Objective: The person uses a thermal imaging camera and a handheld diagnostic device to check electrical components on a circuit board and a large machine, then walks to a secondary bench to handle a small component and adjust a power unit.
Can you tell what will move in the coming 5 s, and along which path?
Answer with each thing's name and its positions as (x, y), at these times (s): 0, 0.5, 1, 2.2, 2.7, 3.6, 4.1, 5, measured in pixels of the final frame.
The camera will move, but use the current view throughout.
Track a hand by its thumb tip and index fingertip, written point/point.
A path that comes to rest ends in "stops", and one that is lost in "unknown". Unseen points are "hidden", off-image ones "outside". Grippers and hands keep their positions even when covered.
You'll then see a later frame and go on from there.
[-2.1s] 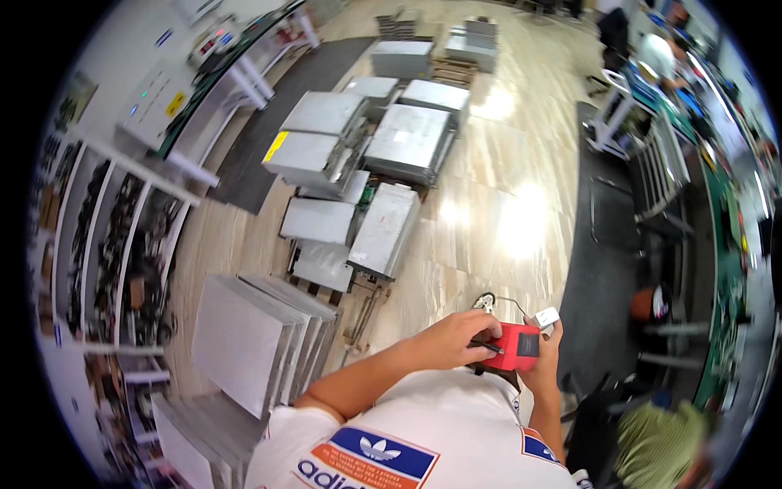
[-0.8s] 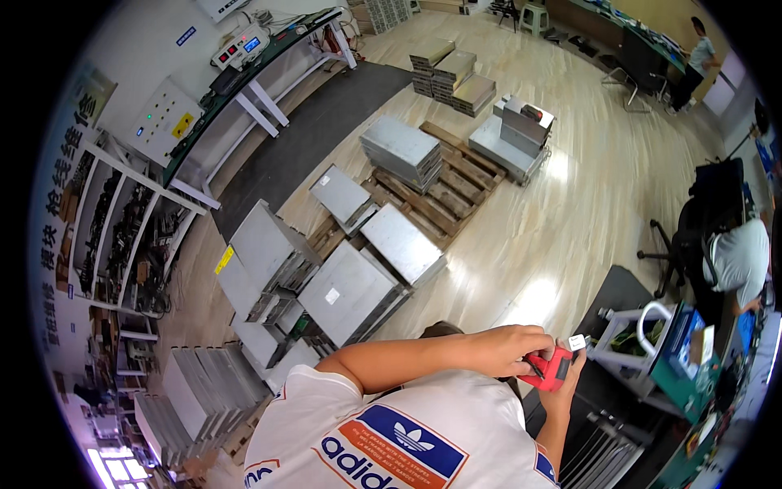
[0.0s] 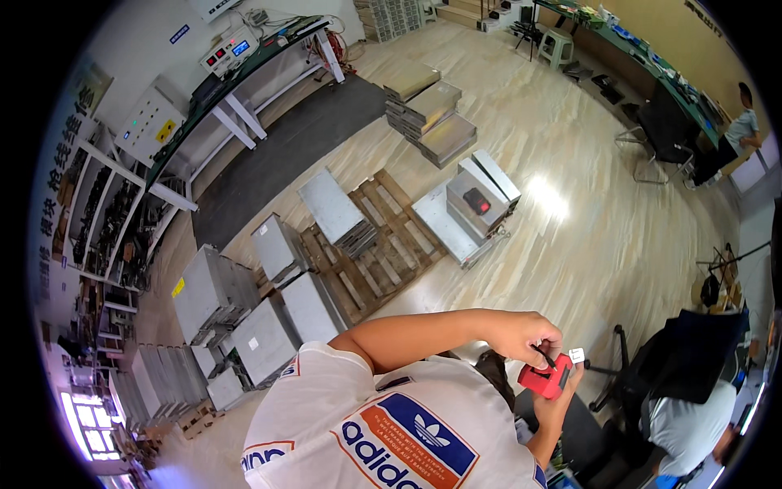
red thermal imaging camera: (546, 377) (653, 251) (659, 154) (570, 27) (524, 3) outside outside (280, 41)
white charger with black cable: (575, 356) (659, 240) (661, 154) (566, 32) (525, 6) outside outside (276, 41)
left hand: (539, 369)/(544, 360) (653, 243)/(652, 229) (650, 135)/(653, 127) (560, 18)/(561, 14) outside outside outside (288, 23)/(287, 27)
right hand: (538, 376)/(555, 356) (642, 267)/(648, 242) (652, 174)/(651, 157) (573, 42)/(563, 34) (529, 15)/(521, 7) outside outside (288, 38)/(277, 41)

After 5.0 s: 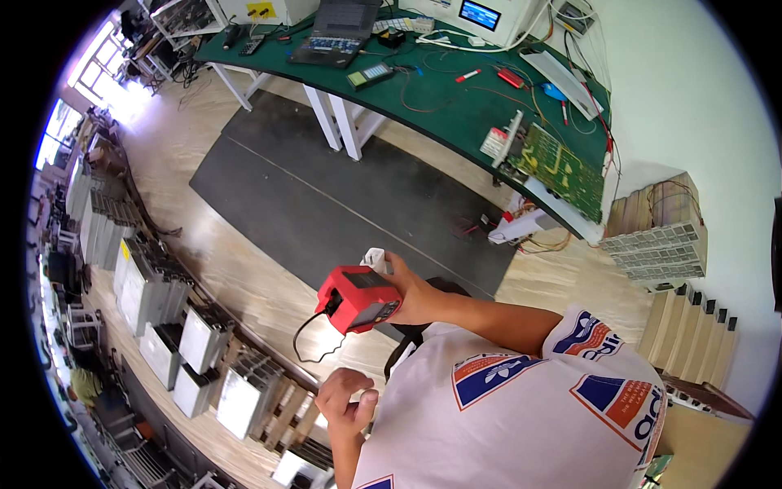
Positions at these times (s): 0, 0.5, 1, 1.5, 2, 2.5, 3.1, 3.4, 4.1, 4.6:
red thermal imaging camera: (359, 298) (217, 196) (223, 97) (261, 103) (275, 130) (274, 139) (279, 141) (279, 141) (279, 138) (275, 135)
white charger with black cable: (375, 260) (234, 162) (244, 85) (274, 124) (280, 123) (278, 132) stops
left hand: (366, 390)/(354, 382) (195, 175)/(209, 178) (238, 98)/(244, 104) (262, 134)/(267, 134) (276, 128)/(282, 127) (276, 134)/(279, 135) (280, 131)/(284, 132) (282, 131)/(285, 132) (279, 132)/(284, 131) (272, 132)/(284, 131)
right hand: (377, 321)/(359, 282) (244, 209)/(227, 182) (220, 118)/(228, 97) (253, 116)/(271, 101) (271, 138)/(291, 133) (270, 146)/(289, 141) (273, 150)/(293, 146) (274, 151)/(294, 146) (274, 148)/(294, 141) (274, 143)/(293, 137)

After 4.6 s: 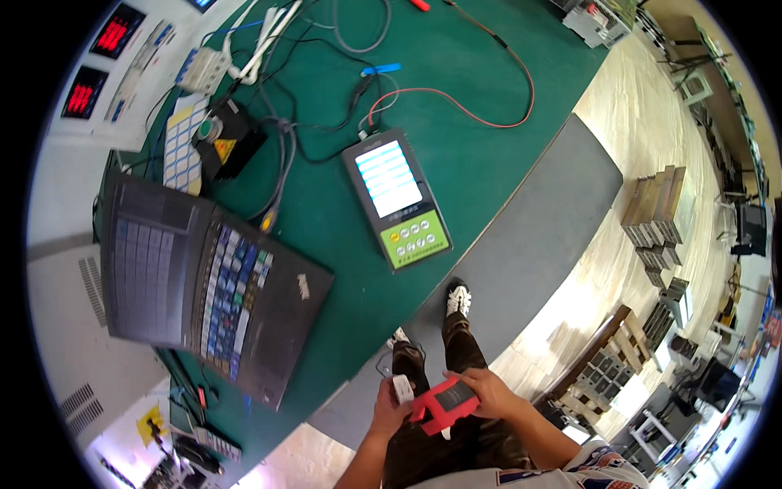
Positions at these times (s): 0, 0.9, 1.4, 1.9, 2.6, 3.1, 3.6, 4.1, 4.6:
red thermal imaging camera: (445, 405) (549, 425) (627, 417) (530, 484) outside outside outside outside (291, 420)
white charger with black cable: (402, 389) outside hidden (92, 415) (106, 229) (129, 196) (134, 174) (135, 172) (127, 179)
left hand: (413, 403)/(402, 381) outside unknown
right hand: (460, 404)/(449, 372) (558, 429)/(550, 405) (579, 442)/(583, 416) outside/(433, 456) outside/(321, 485) outside/(288, 478) outside/(271, 463) outside/(263, 450) (277, 466)/(280, 448)

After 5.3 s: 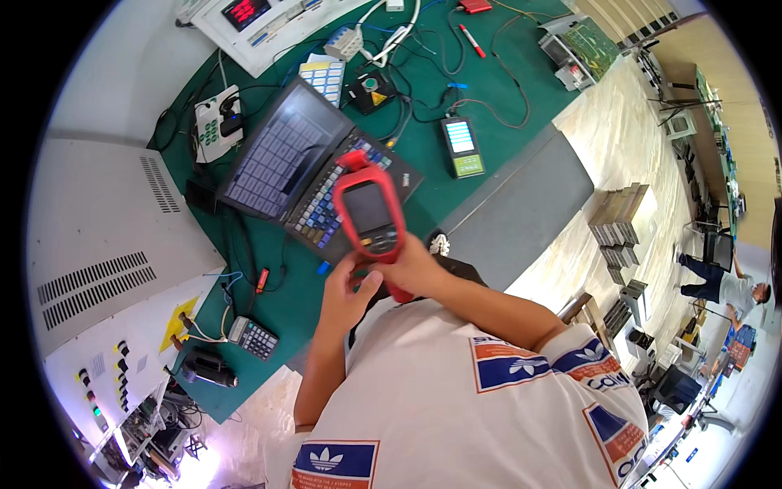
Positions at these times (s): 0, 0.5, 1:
red thermal imaging camera: (371, 220) (335, 253) (264, 287)
left hand: (377, 272)/(369, 249) (366, 272)/(350, 254) (292, 296)/(280, 299)
right hand: (371, 269)/(370, 238) (391, 306)/(372, 242) (482, 235)/(484, 218)

